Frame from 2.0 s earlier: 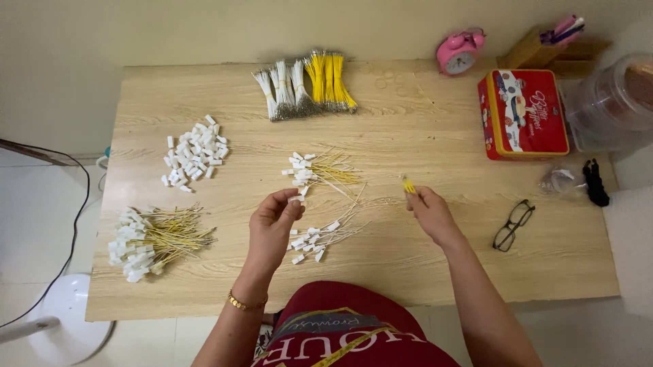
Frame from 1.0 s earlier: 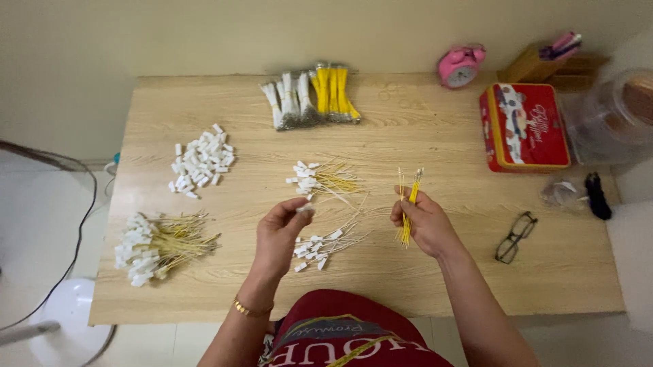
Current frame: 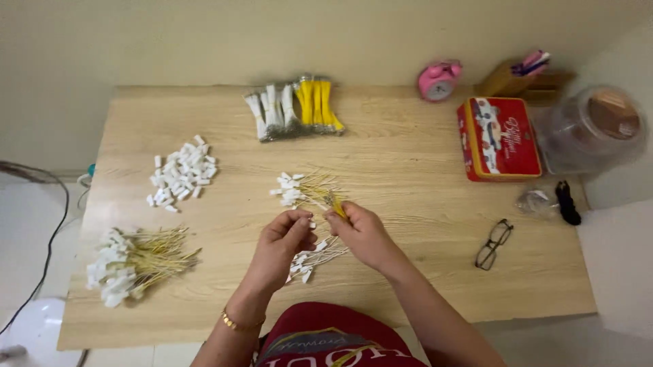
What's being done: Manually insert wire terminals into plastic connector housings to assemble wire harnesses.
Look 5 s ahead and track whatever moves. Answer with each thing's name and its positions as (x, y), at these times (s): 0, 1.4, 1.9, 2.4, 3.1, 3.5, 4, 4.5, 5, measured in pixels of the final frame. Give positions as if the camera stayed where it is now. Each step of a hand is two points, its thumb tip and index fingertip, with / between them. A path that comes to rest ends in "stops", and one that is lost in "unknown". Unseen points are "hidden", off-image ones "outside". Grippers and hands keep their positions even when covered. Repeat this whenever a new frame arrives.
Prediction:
bunch of yellow wires: (338, 208) (340, 214) (337, 217) (333, 217) (355, 174) (381, 191) (354, 213) (344, 211) (333, 218)
white connector with wire: (312, 223) (307, 219) (312, 220) (311, 221) (302, 191) hidden hidden hidden hidden
white connector with wire: hidden hidden hidden hidden (279, 259) (279, 259) (284, 243) (289, 224) (302, 223)
left hand: (305, 220)/(310, 216) (303, 222)/(304, 209) (305, 221)/(309, 210) (304, 221)/(307, 211) (297, 192)/(299, 185) (285, 234)/(283, 220) (265, 265)/(265, 260) (288, 231)/(287, 218) (292, 218)/(297, 214)
right hand: (330, 219)/(330, 226) (330, 223)/(334, 218) (331, 228)/(327, 219) (327, 227)/(327, 220) (355, 184)/(350, 184) (375, 196)/(377, 201) (340, 218)/(342, 217) (325, 224)/(328, 219) (324, 230)/(326, 227)

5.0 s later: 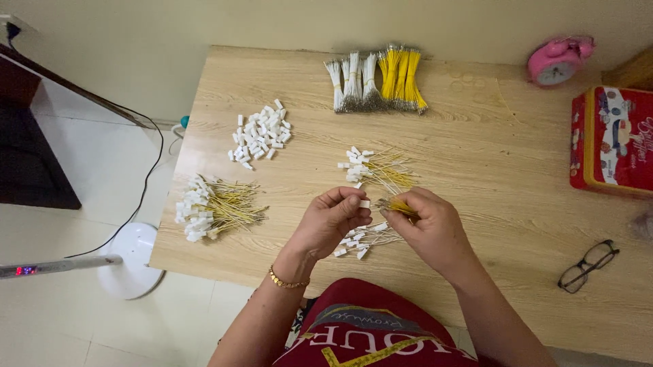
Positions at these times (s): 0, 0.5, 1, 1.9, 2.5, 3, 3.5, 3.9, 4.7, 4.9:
bunch of yellow wires: (400, 206) (404, 206) (399, 204) (410, 173) (456, 197) (412, 213) (409, 218) (412, 217) (407, 217) (409, 211)
white connector with wire: (364, 204) (369, 206) (372, 205) (374, 185) hidden hidden hidden hidden hidden hidden
white connector with wire: hidden hidden hidden hidden (342, 227) (341, 227) (366, 214) (373, 208) stops
left hand: (356, 197)/(361, 194) (358, 198)/(364, 196) (361, 198)/(366, 197) (369, 181)/(368, 183) (338, 204)/(337, 195) (340, 232)/(342, 224) (370, 218)/(374, 210) (365, 199)/(370, 200) (370, 213)/(376, 199) (371, 213)/(376, 199)
right hand: (388, 216)/(391, 214) (391, 214)/(394, 209) (391, 212)/(389, 205) (411, 182)/(412, 184) (442, 203)/(445, 204) (400, 221)/(404, 227) (392, 228)/(393, 225) (393, 224)/(404, 226) (394, 223)/(399, 223) (394, 223)/(397, 226)

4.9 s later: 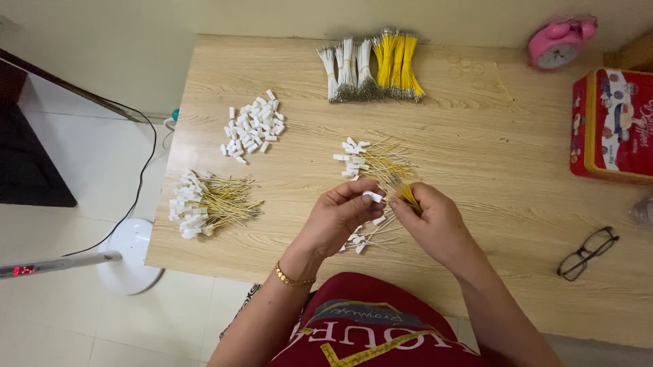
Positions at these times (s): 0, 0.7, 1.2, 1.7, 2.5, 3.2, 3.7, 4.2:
bunch of yellow wires: (407, 195) (453, 156) (435, 178) (405, 187) (400, 196) (401, 166) (452, 174) (463, 176)
white connector with wire: (373, 197) (361, 167) hidden hidden hidden hidden hidden hidden
white connector with wire: hidden hidden hidden (367, 188) (370, 195) (373, 179) (382, 191) (371, 179)
left hand: (368, 198)/(373, 184) (359, 173)/(361, 162) (358, 216)/(358, 202) (371, 197)/(372, 180) (364, 196)/(369, 186) (372, 179)/(373, 171) (372, 191)/(376, 185) (370, 185)/(372, 178)
right hand: (392, 208)/(395, 211) (442, 159)/(440, 167) (420, 184)/(420, 183) (390, 196)/(395, 195) (389, 202)/(389, 197) (398, 177)/(398, 178) (449, 176)/(441, 175) (452, 174)/(448, 185)

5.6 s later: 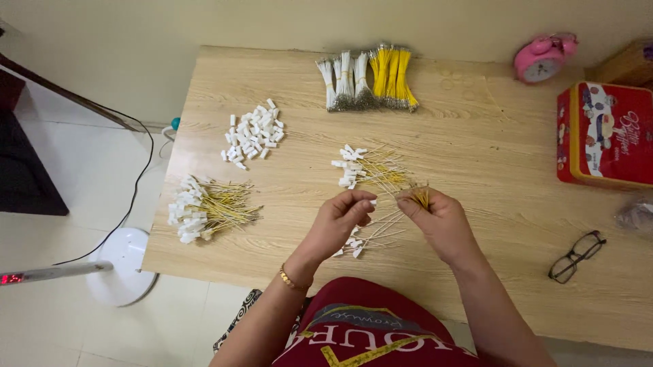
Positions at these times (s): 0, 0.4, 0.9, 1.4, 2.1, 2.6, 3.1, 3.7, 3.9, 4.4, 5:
bunch of yellow wires: (420, 199) (409, 203) (406, 205) (401, 205) (398, 186) (392, 178) (452, 180) (406, 198) (402, 201) (405, 197) (405, 202)
white connector with wire: (371, 203) (370, 205) (375, 205) (376, 204) (376, 188) (375, 181) (355, 199) stops
white connector with wire: hidden hidden hidden hidden hidden hidden hidden (350, 206) (364, 208) (372, 204) (377, 204)
left hand: (368, 204)/(373, 197) (358, 194)/(374, 196) (361, 192)/(379, 197) (365, 192)/(379, 197) (366, 179)/(377, 182) (365, 171)/(374, 177) (348, 201)/(343, 191) (348, 213)/(350, 201) (364, 214)/(368, 203) (370, 208)/(374, 203) (371, 203)/(374, 194)
right hand: (401, 202)/(400, 203) (391, 212)/(394, 206) (392, 211)/(393, 207) (390, 208)/(391, 208) (388, 191)/(391, 193) (388, 181)/(389, 186) (444, 178)/(439, 183) (392, 206)/(393, 210) (390, 207)/(390, 211) (397, 202)/(395, 209) (390, 211)/(390, 208)

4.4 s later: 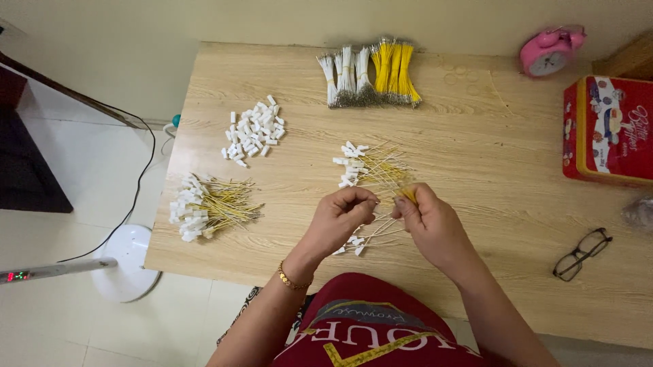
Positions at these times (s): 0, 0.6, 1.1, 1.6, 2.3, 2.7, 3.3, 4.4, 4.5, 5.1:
bunch of yellow wires: (407, 195) (407, 200) (415, 199) (404, 199) (454, 162) (437, 189) (409, 204) (397, 212) (395, 211) (390, 198)
white connector with wire: (373, 203) (379, 202) (374, 198) (378, 203) (363, 177) hidden hidden hidden hidden hidden
white connector with wire: hidden hidden hidden hidden (350, 226) (350, 225) (350, 223) (375, 210) (374, 210) (376, 202)
left hand: (372, 206)/(376, 202) (372, 201)/(376, 192) (364, 196)/(370, 191) (368, 199)/(373, 195) (363, 178)/(363, 173) (352, 230)/(350, 218) (349, 226)/(353, 221) (366, 202)/(367, 193) (368, 204)/(369, 195) (369, 195)/(367, 193)
right hand: (399, 200)/(397, 207) (392, 210)/(392, 206) (399, 207)/(399, 206) (395, 209)/(394, 211) (450, 164)/(444, 163) (428, 192)/(431, 192) (390, 215)/(393, 212) (393, 218)/(388, 213) (392, 218)/(385, 213) (390, 207)/(392, 207)

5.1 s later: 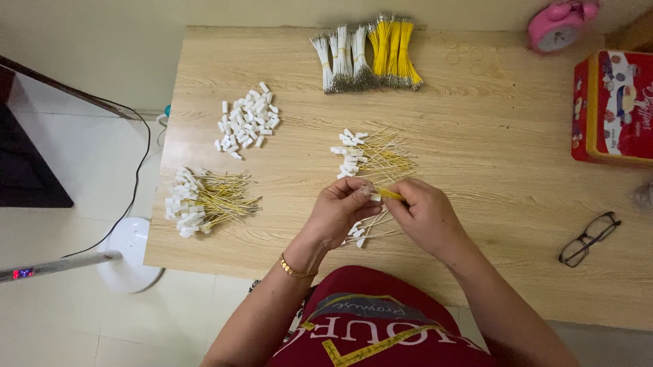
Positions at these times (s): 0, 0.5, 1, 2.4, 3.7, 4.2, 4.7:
bunch of yellow wires: (389, 194) (457, 150) (421, 184) (398, 192) (402, 194) (395, 194) (391, 189)
white connector with wire: (374, 197) (361, 161) hidden hidden hidden hidden hidden
white connector with wire: hidden (327, 234) (326, 236) (368, 199) (370, 196) (373, 200) (377, 192)
left hand: (367, 190)/(366, 188) (359, 164)/(354, 155) (333, 243)/(330, 230) (368, 196)/(374, 192) (363, 190)/(367, 187) (364, 194)/(367, 190) (371, 188)/(372, 185)
right hand: (389, 203)/(391, 202) (446, 158)/(443, 160) (408, 190)/(407, 189) (388, 200)/(387, 203) (388, 204)/(390, 200) (388, 207)/(385, 206) (386, 196)/(388, 196)

